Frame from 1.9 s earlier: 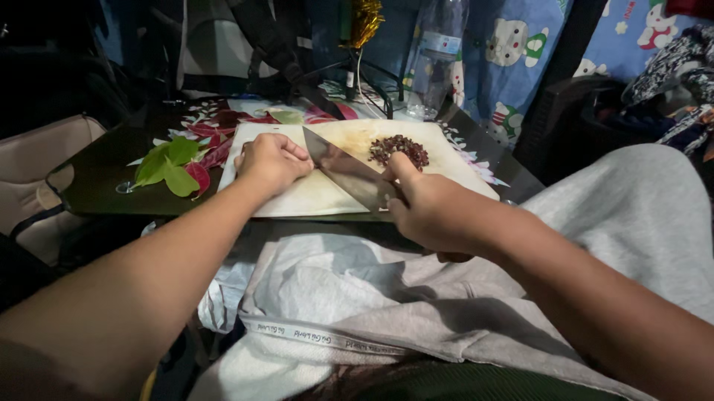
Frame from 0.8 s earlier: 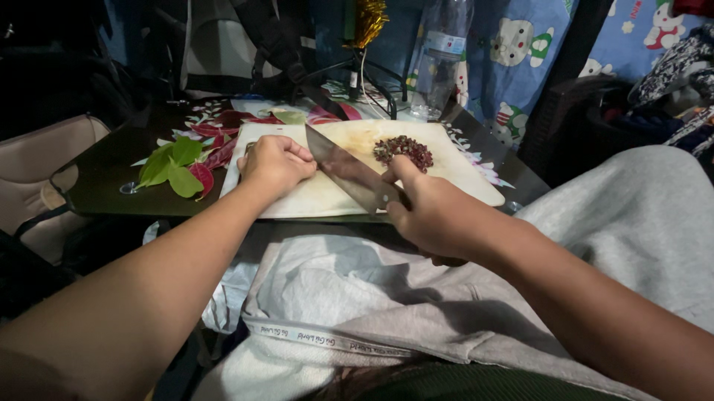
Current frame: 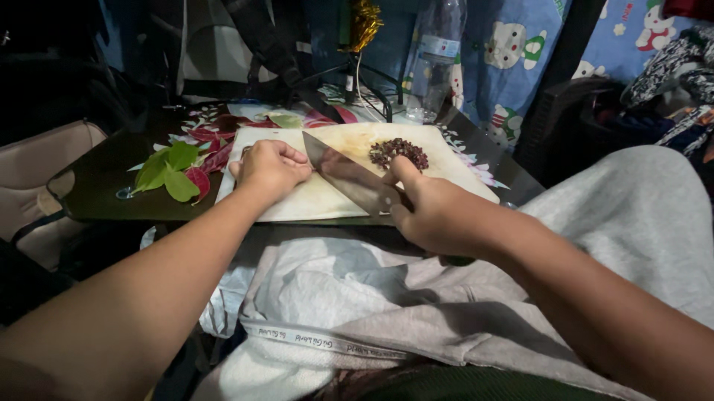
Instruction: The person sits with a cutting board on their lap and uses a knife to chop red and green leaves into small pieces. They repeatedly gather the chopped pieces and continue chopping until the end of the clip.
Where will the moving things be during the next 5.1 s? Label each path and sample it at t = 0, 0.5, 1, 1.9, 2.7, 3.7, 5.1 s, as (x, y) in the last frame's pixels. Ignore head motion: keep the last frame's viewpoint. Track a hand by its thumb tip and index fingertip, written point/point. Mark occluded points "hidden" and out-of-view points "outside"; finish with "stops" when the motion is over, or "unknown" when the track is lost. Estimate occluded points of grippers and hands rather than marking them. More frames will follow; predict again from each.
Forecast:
kitchen knife with wooden handle: (361, 186) (368, 172) (349, 185) (370, 176) (352, 183) (351, 184) (403, 171)
left hand: (308, 173)/(303, 166) (307, 173)/(302, 165) (308, 174)/(303, 166) (306, 175)/(299, 163) (304, 171)/(293, 156) (276, 158)/(271, 129) (277, 160)/(271, 134)
right hand: (376, 198)/(379, 183) (398, 201)/(398, 181) (372, 206)/(369, 187) (394, 201)/(395, 179) (372, 201)/(366, 175) (376, 210)/(378, 193) (426, 192)/(426, 174)

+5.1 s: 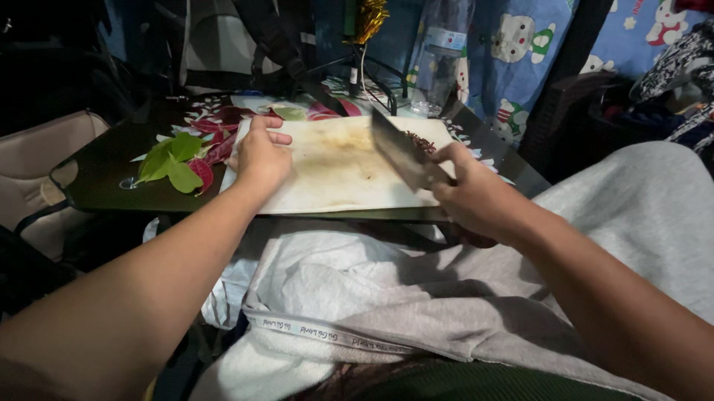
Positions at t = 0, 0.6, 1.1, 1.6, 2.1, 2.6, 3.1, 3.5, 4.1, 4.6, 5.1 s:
kitchen knife with wooden handle: (411, 163) (405, 154) (369, 155) (371, 152) (363, 153) stops
red leaf with pale green underside: (202, 174) (202, 174) (202, 174) hidden hidden hidden hidden (318, 155) (346, 183) stops
bunch of green and variegated leaves: (173, 160) (173, 160) (173, 160) (172, 157) (187, 121) (201, 128) (207, 157) (185, 158) stops
left hand: (282, 152)/(277, 125) (283, 146)/(281, 121) (301, 131)/(306, 118) (250, 151)/(243, 149) (184, 101)/(142, 69) (198, 113)/(189, 84) (205, 111)/(196, 111) (312, 141)/(311, 134) (333, 186)/(338, 176) (334, 185)/(330, 175) (325, 188)/(332, 183)
right hand: (434, 184)/(434, 166) (427, 185)/(426, 151) (405, 191)/(381, 170) (390, 199)/(374, 178) (392, 200)/(375, 178) (382, 203)/(369, 183) (381, 209)/(365, 190) (354, 165)/(362, 138) (362, 183)/(354, 176) (354, 187)/(362, 181) (361, 187)/(359, 185)

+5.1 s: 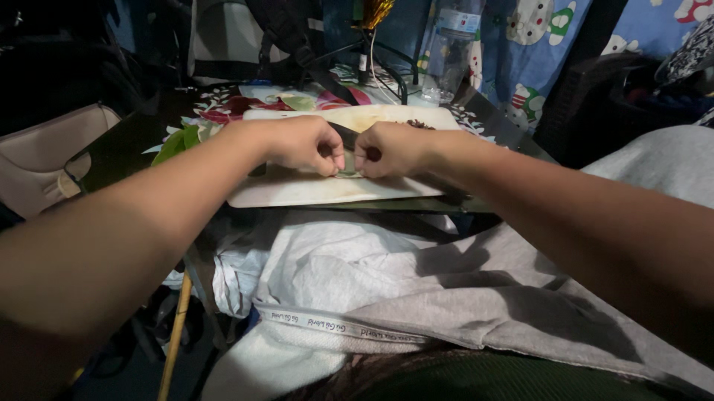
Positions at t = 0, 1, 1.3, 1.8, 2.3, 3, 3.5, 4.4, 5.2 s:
kitchen knife with wooden handle: (347, 136) (347, 136) (347, 136) (347, 136) (347, 136) (347, 136) (374, 147) (381, 160) (398, 160)
red leaf with pale green underside: (348, 167) (347, 166) (349, 169) (348, 170) (349, 178) (342, 155) stops
left hand: (329, 175)/(337, 171) (333, 178)/(333, 173) (334, 179)/(331, 175) (326, 184)/(335, 180) (343, 177)/(343, 171) (325, 158)/(337, 152) (323, 153)/(336, 148) stops
right hand: (367, 174)/(364, 172) (362, 175)/(364, 172) (365, 176)/(361, 170) (370, 179)/(366, 174) (379, 208)/(362, 191) (379, 223)/(351, 194) (401, 167)/(417, 157) (407, 180)/(399, 161) (427, 199)/(425, 158)

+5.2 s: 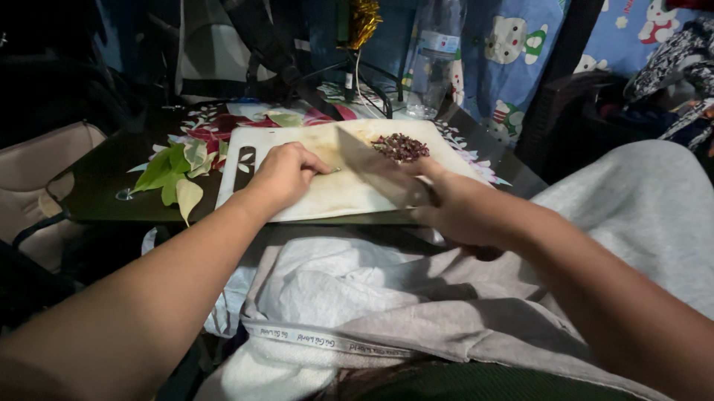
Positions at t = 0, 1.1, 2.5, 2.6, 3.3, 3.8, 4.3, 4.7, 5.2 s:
kitchen knife with wooden handle: (388, 178) (371, 181) (377, 179) (377, 179) (364, 180) (378, 186) (414, 173) (376, 184) (373, 185)
right hand: (417, 216)/(414, 177) (397, 211)/(387, 176) (396, 212)/(392, 178) (396, 211)/(394, 181) (382, 207)/(368, 169) (402, 215)/(392, 179) (434, 205)/(431, 168) (396, 212)/(390, 183) (394, 214)/(382, 174)

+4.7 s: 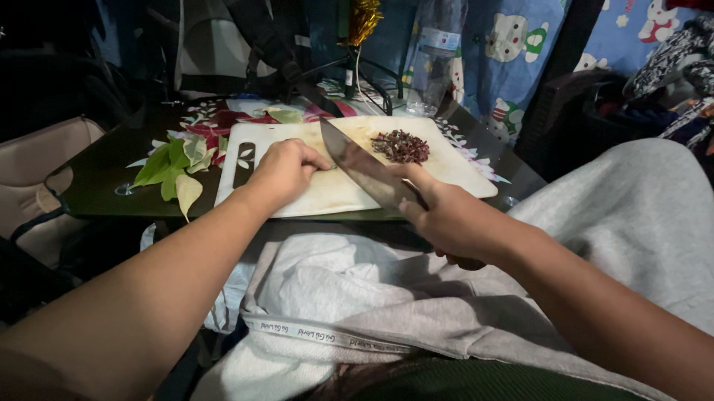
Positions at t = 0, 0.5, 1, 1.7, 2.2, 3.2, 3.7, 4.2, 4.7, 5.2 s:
kitchen knife with wooden handle: (377, 178) (374, 179) (377, 180) (420, 167) (374, 179) (374, 181) (416, 170) (370, 179) (358, 176) (366, 176)
right hand: (397, 206)/(391, 177) (396, 209)/(384, 168) (404, 213)/(392, 176) (436, 205)/(441, 166) (390, 206)/(384, 175) (389, 210)/(381, 174) (437, 195)/(429, 167) (386, 205)/(383, 179) (373, 195)/(357, 162) (385, 200)/(380, 171)

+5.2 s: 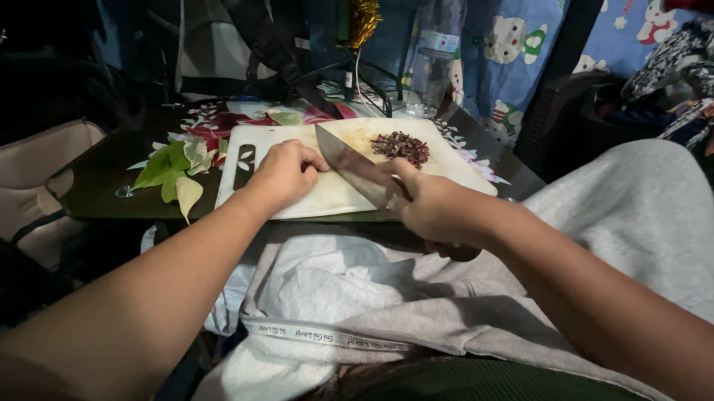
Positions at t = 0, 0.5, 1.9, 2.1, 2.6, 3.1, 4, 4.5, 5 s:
kitchen knife with wooden handle: (366, 177) (408, 166) (368, 181) (382, 171) (389, 167) (374, 183) (358, 180) (375, 176) (376, 176)
left hand: (311, 170)/(322, 168) (310, 168)/(321, 166) (310, 170)/(321, 168) (311, 170)/(320, 168) (310, 169)/(320, 169) (310, 170)/(320, 168) (310, 171)/(319, 169) (310, 162)/(304, 144) (310, 165)/(304, 146)
right hand: (385, 201)/(381, 173) (428, 195)/(419, 165) (389, 207)/(383, 173) (404, 202)/(392, 167) (411, 195)/(403, 168) (386, 208)/(383, 179) (375, 203)/(366, 177) (390, 199)/(382, 167) (400, 205)/(383, 173)

